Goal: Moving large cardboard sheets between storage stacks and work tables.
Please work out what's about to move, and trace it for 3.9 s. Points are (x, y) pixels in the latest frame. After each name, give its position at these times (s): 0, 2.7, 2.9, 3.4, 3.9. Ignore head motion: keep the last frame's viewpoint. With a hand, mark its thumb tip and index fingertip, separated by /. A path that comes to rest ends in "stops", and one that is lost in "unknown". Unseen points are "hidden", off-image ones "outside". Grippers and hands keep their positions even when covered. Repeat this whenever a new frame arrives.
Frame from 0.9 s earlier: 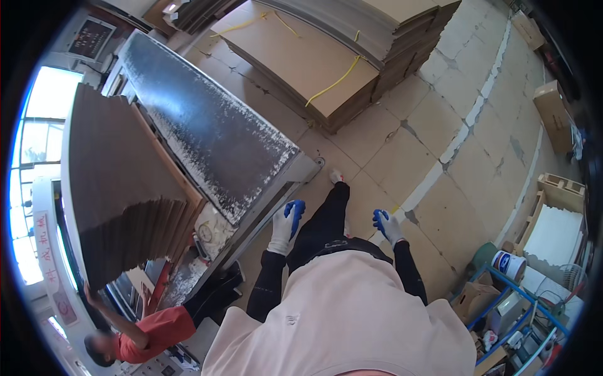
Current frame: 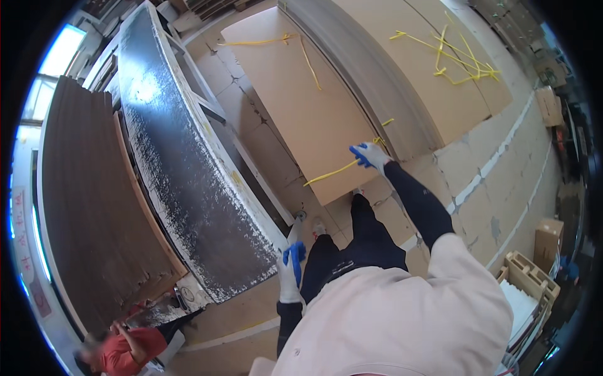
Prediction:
knotted yellow plastic strap: (344, 167) (344, 167) (347, 166) (362, 147) (386, 162)
left hand: (293, 246)/(299, 244) (306, 197)/(312, 205) (297, 183)/(301, 196) (350, 171)/(350, 171) (409, 190)/(404, 190)
right hand: (350, 147)/(354, 154) (523, 142)/(522, 141) (502, 205)/(499, 208) (463, 182)/(459, 184) (384, 166)/(381, 176)

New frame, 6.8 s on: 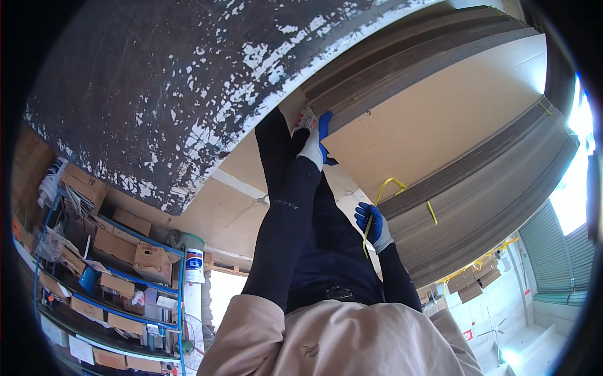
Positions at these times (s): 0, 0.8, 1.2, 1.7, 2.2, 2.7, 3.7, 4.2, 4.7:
bundle of large cardboard sheets: (433, 118) (439, 118) (434, 115) (433, 115) (436, 114) (439, 119) (438, 125) (436, 132) (435, 129)
left hand: (328, 109)/(333, 126) (334, 121)/(336, 124) (329, 123)/(338, 126) (325, 118)/(328, 119) (321, 119)/(322, 116) (324, 127)/(320, 123) (323, 125)/(326, 136) (328, 131)/(316, 103) (334, 125)/(326, 103)
right hand: (372, 204)/(360, 204) (362, 188)/(353, 179) (356, 160)/(347, 151) (361, 157)/(352, 145) (362, 158)/(355, 146) (364, 162)/(355, 148) (333, 166)/(346, 153) (328, 170)/(343, 155) (355, 176)/(349, 159)

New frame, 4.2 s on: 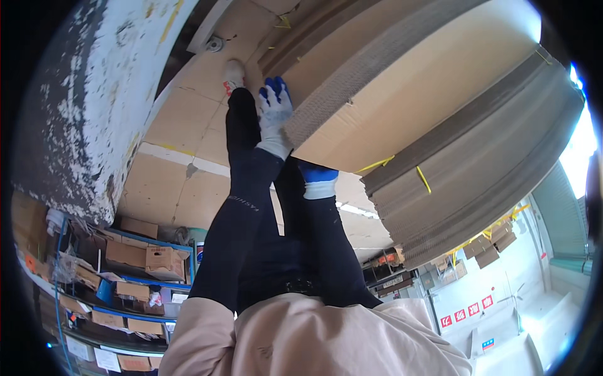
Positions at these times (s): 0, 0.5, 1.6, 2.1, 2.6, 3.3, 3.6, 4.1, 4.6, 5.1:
bundle of large cardboard sheets: (415, 85) (413, 82) (416, 83) (418, 83) (418, 83) (426, 85) (426, 88) (423, 77) (433, 79) (436, 80)
left hand: (296, 104)/(277, 78) (296, 96)/(282, 75) (309, 107)/(284, 88) (311, 106)/(293, 97) (301, 95)/(291, 90) (300, 107)/(301, 111) (328, 141)/(314, 104) (337, 163)/(300, 98) (360, 178)/(316, 108) (367, 180)/(319, 118)
right hand: (300, 145)/(315, 127) (335, 147)/(326, 130) (339, 148)/(331, 132) (308, 149)/(315, 132) (306, 147)/(315, 128) (312, 154)/(319, 136) (310, 157)/(312, 142) (328, 155)/(315, 154) (333, 155)/(322, 155) (336, 159)/(324, 159)

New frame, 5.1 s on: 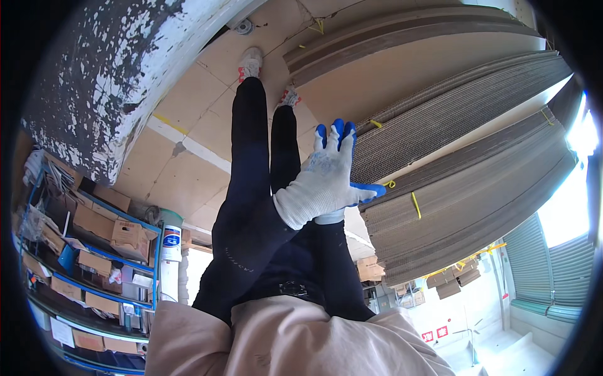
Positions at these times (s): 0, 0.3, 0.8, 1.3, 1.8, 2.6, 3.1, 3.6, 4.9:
bundle of large cardboard sheets: (452, 120) (455, 125) (455, 127) (452, 126) (458, 127) (462, 123) (463, 125) (468, 121) (459, 150)
knotted yellow plastic strap: (389, 184) (389, 184) (389, 184) (389, 184) (307, 247) (372, 126) (368, 113) (366, 110) (385, 131)
left hand: (377, 197)/(343, 128) (378, 202)/(345, 134) (380, 199)/(346, 133) (381, 197)/(346, 132) (385, 194)/(348, 135) (390, 198)/(355, 137) (391, 203)/(355, 141) (389, 198)/(353, 137) (401, 229)/(372, 174)
right hand: (338, 170)/(326, 167) (338, 173)/(327, 169) (339, 177)/(328, 173) (338, 180)/(329, 177) (321, 240)/(325, 232) (385, 120)/(376, 111) (371, 103)/(359, 90) (371, 103)/(370, 98) (389, 103)/(386, 98)

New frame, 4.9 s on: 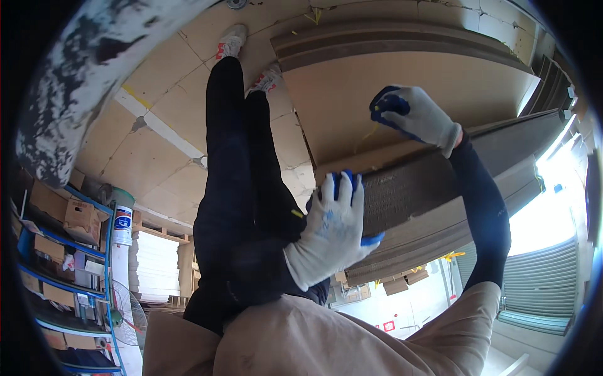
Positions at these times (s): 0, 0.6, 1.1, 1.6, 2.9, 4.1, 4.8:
bundle of large cardboard sheets: (443, 169) (444, 191) (435, 130) (386, 100) (420, 82) (421, 171) (402, 136)
knotted yellow plastic strap: (367, 136) (325, 184) stops
left hand: (375, 236)/(353, 180) (371, 246)/(354, 190) (321, 145)/(309, 104) (295, 93)/(294, 76) (260, 66)/(263, 46) (258, 139)/(271, 138) (257, 130)/(263, 133)
right hand: (381, 111)/(378, 105) (406, 78)/(412, 38) (369, 198)/(371, 190) (310, 182)/(295, 157) (298, 181)/(298, 158) (331, 303)/(373, 300) (277, 256)/(327, 263)

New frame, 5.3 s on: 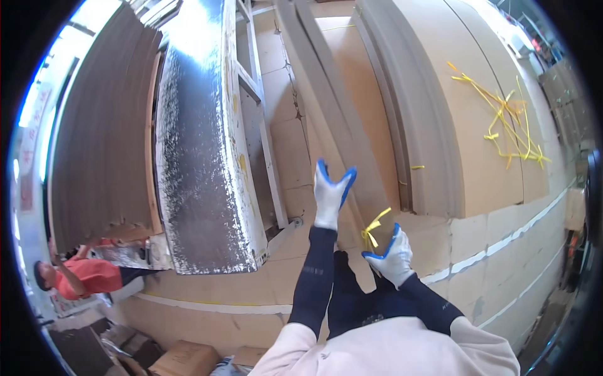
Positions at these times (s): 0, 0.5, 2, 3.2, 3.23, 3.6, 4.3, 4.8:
bundle of large cardboard sheets: (334, 122) (330, 136) (333, 116) (346, 111) (346, 109) (341, 110) (336, 123) (333, 121)
knotted yellow plastic strap: (371, 230) (371, 230) (563, 96) hidden hidden hidden hidden hidden
left hand: (353, 171)/(320, 160) (348, 159)/(302, 145) (357, 158)/(314, 144) (378, 153)/(335, 137) (378, 153)/(336, 137) (381, 156)/(338, 140) (406, 235)/(368, 238) (404, 238)/(368, 238)
right hand: (367, 255)/(397, 225) (367, 256)/(380, 225) unknown

